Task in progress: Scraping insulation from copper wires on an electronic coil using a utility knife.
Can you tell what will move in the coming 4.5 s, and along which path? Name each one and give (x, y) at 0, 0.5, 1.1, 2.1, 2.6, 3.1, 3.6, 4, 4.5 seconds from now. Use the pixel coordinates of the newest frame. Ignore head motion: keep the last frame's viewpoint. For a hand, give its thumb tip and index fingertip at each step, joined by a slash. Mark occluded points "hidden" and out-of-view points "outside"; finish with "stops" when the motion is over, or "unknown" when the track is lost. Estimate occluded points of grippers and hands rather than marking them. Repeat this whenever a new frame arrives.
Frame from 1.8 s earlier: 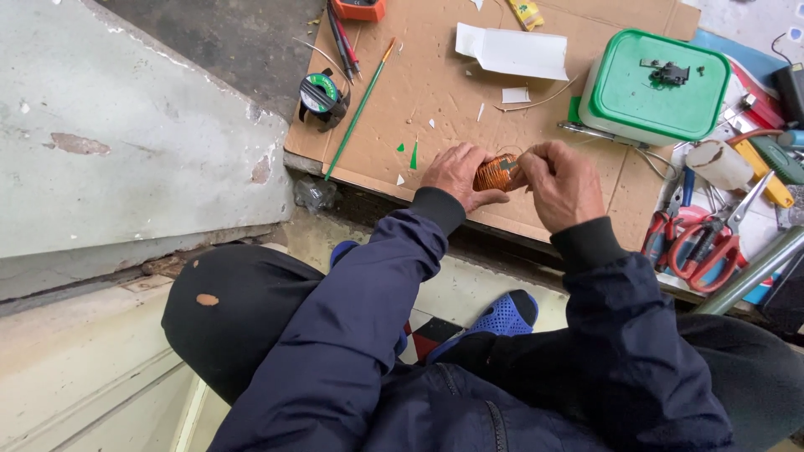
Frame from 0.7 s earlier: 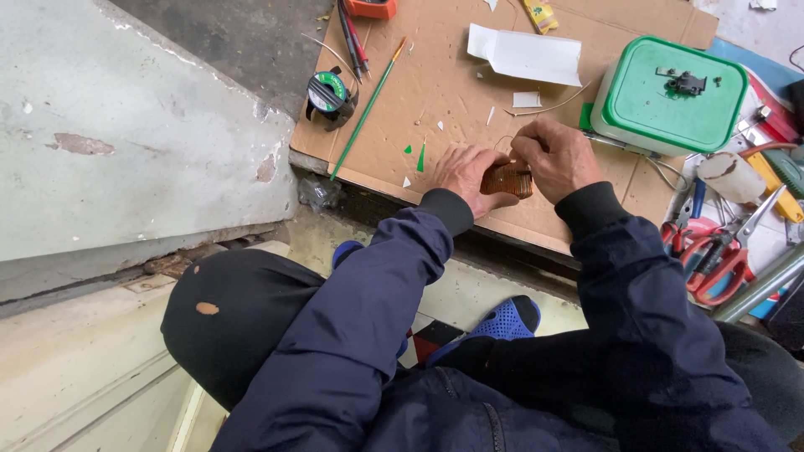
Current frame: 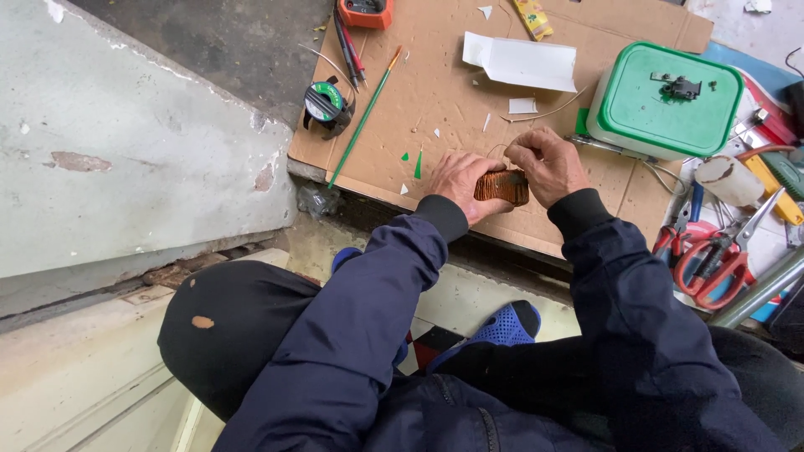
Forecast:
yellow stick shuttle wound with copper wire: hidden hidden hidden (573, 217) (572, 250) (560, 321) (517, 327) (532, 324) (515, 335)
right hand: (511, 150)/(512, 156) (508, 154)/(507, 159) (509, 153)/(507, 160) (594, 212)/(605, 198) (574, 268)/(586, 257) (562, 342)/(565, 313) (510, 338)/(513, 330) (531, 330)/(518, 331) (510, 336)/(508, 333)

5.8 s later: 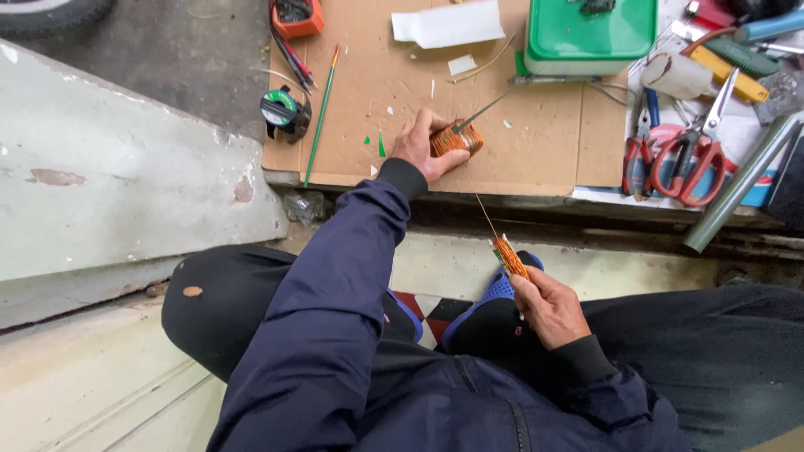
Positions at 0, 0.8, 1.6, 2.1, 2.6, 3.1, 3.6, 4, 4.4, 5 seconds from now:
yellow stick shuttle wound with copper wire: (515, 269) (517, 256) (531, 261) (509, 198) (481, 171) (479, 140) (501, 182) (525, 249) (527, 240) (525, 241)
left hand: (466, 158)/(442, 128) (458, 151)/(445, 131) (455, 149)/(445, 130) (456, 147)/(454, 124) (466, 163)/(449, 127) (466, 164)/(450, 132) (455, 171)/(447, 133) (453, 166)/(446, 131) (454, 169)/(450, 129) (455, 172)/(455, 127)
right hand: (517, 276)/(505, 273) (518, 274)/(506, 261) (524, 272)/(518, 288) (509, 211)/(498, 218) (483, 183)/(478, 189) (481, 150)/(483, 146) (506, 194)/(497, 195) (532, 264)/(520, 254) (533, 258)/(520, 250) (534, 256)/(521, 247)

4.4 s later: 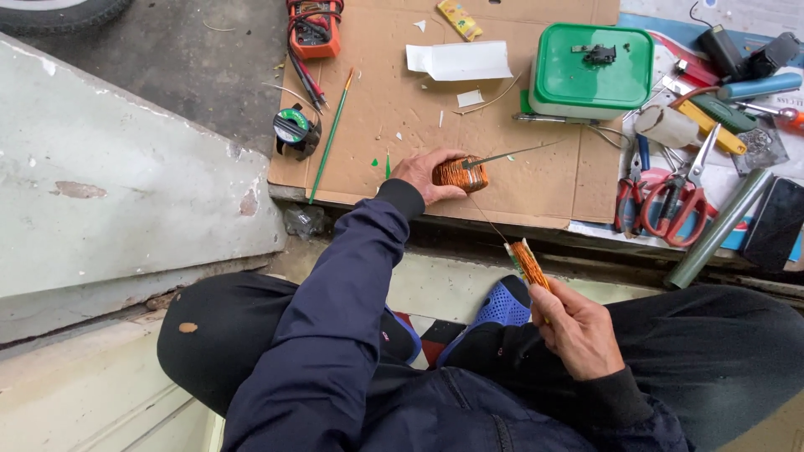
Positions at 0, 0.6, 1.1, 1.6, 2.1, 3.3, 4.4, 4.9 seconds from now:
yellow stick shuttle wound with copper wire: (534, 274) (533, 275) (507, 212) (525, 198) (505, 118) (454, 153) (464, 226) (465, 227)
left hand: (462, 195)/(462, 155) (462, 197)/(466, 153) (470, 197)/(466, 156) (470, 193)/(459, 171) (470, 194)/(460, 170) (464, 184)/(417, 172) (468, 186)/(423, 166) (470, 192)/(440, 176)
right hand: (538, 291)/(525, 281) (540, 291)/(526, 279) (505, 220)/(505, 255) (517, 222)/(531, 191) (508, 129)/(510, 107) (444, 165)/(441, 128) (451, 250)/(462, 260) (457, 242)/(460, 257)

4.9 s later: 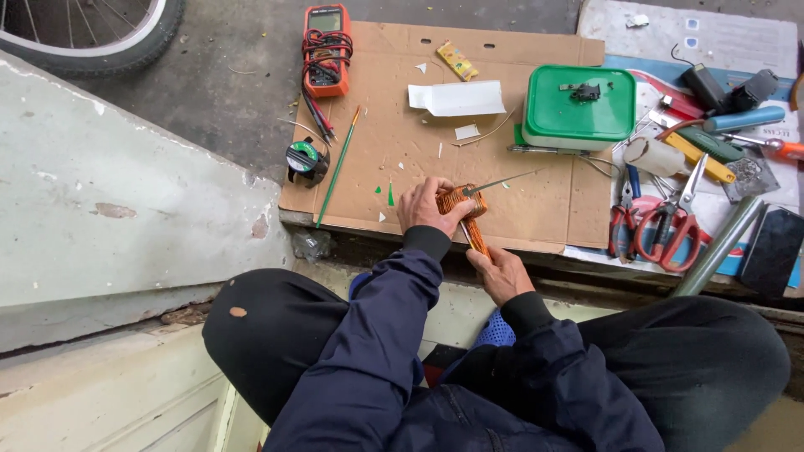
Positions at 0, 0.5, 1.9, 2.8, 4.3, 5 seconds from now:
yellow stick shuttle wound with copper wire: (475, 239) (473, 242) (491, 232) (498, 209) (500, 205) (503, 202)
right hand: (467, 253)/(471, 268) (456, 261)/(467, 252) (512, 251)/(514, 234) (464, 195)/(482, 198) (485, 225)/(489, 213) (478, 218)/(488, 201)

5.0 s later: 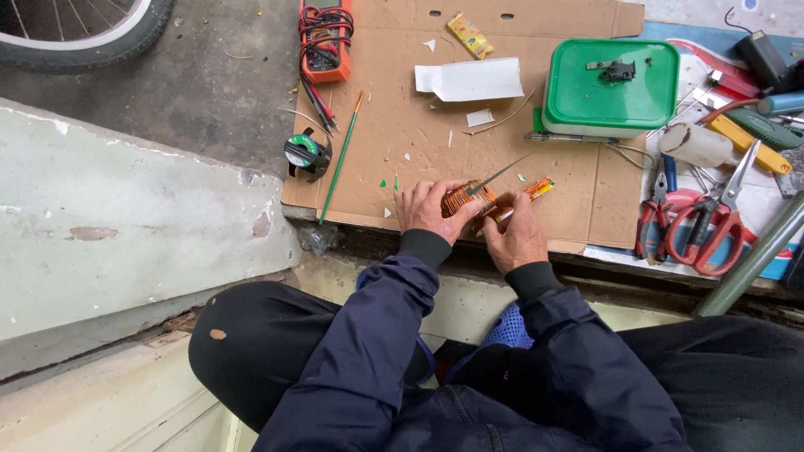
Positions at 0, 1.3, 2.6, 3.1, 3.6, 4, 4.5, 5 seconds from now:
yellow stick shuttle wound with copper wire: (516, 205) (482, 237) (485, 236) (485, 236) (485, 236) (485, 236) (487, 230) (530, 286)
left hand: (487, 203)/(462, 187) (480, 213)/(463, 191) (477, 211)/(465, 173) (476, 207)/(468, 168) stops
right hand: (488, 221)/(500, 203) (486, 236)/(492, 236) (488, 225)/(492, 224) (481, 208)/(482, 207) (478, 205)/(483, 202) (490, 194)/(492, 179) (468, 244)/(485, 256) (535, 319)/(529, 295)

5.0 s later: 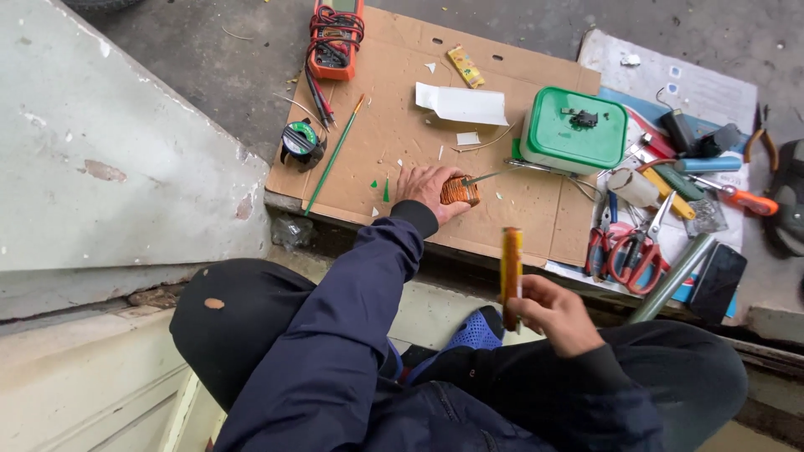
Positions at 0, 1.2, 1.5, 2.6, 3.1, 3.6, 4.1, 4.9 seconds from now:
yellow stick shuttle wound with copper wire: (511, 279) (523, 88) (531, 88) (459, 136) (455, 212) (456, 209) (521, 244) (542, 200)
left hand: (468, 207)/(459, 175) (471, 203)/(461, 188) (470, 203)/(461, 187) (466, 194)/(413, 183) (463, 189)/(410, 175) (469, 186)/(413, 176) (459, 189)/(404, 180) (468, 193)/(406, 176)
right hand: (515, 307)/(508, 288) (537, 83)/(517, 99) (522, 93)/(534, 83) (451, 107)/(459, 96) (435, 171)/(446, 185) (460, 232)/(477, 224) (538, 262)/(541, 259) (473, 221)/(476, 218)

